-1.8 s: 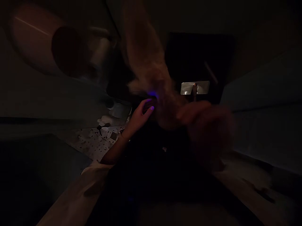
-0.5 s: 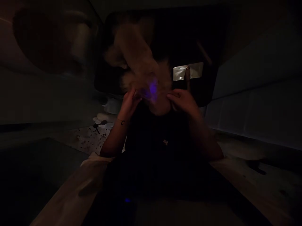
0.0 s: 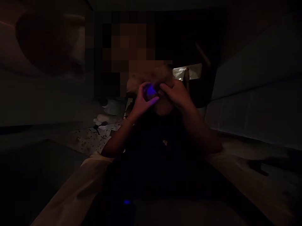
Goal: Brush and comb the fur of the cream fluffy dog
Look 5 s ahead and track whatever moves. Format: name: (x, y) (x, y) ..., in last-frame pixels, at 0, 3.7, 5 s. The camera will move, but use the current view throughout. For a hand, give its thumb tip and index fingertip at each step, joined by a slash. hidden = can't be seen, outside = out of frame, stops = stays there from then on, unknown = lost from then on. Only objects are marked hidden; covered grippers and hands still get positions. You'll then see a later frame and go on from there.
slicker brush with metal head and wooden handle: (187, 73) (180, 92) hidden
cream fluffy dog: (144, 69) (152, 62) (155, 61)
left hand: (160, 97)/(150, 85) (184, 59)/(180, 66) (187, 82)/(188, 84)
right hand: (158, 83)/(157, 85) (181, 108)/(180, 106) (174, 100)/(166, 90)

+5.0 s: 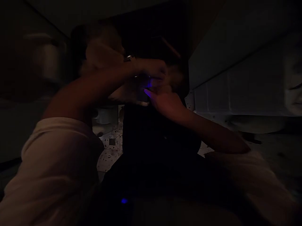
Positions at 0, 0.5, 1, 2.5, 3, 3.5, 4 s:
slicker brush with metal head and wooden handle: hidden (167, 90) (200, 103) (211, 81) (156, 95) hidden hidden
cream fluffy dog: (127, 66) (129, 69) (131, 73) stops
right hand: (154, 100)/(145, 91) (174, 110)/(170, 97) (210, 121)/(200, 106) (216, 93)/(207, 82) (175, 97)/(171, 95) unknown

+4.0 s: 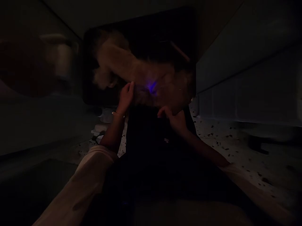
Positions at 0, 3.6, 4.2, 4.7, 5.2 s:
slicker brush with metal head and wooden handle: hidden (161, 46) (161, 53) stops
grooming rake comb: (179, 51) hidden hidden (120, 70) hidden
cream fluffy dog: (139, 72) (133, 67) (132, 65) (132, 63) (132, 62)
left hand: (134, 80)/(135, 88) (133, 83)/(129, 79) unknown
right hand: (164, 106)/(160, 116) (161, 61)/(167, 66) (178, 50)/(179, 51) (132, 96)/(133, 107) (161, 83)/(166, 88)

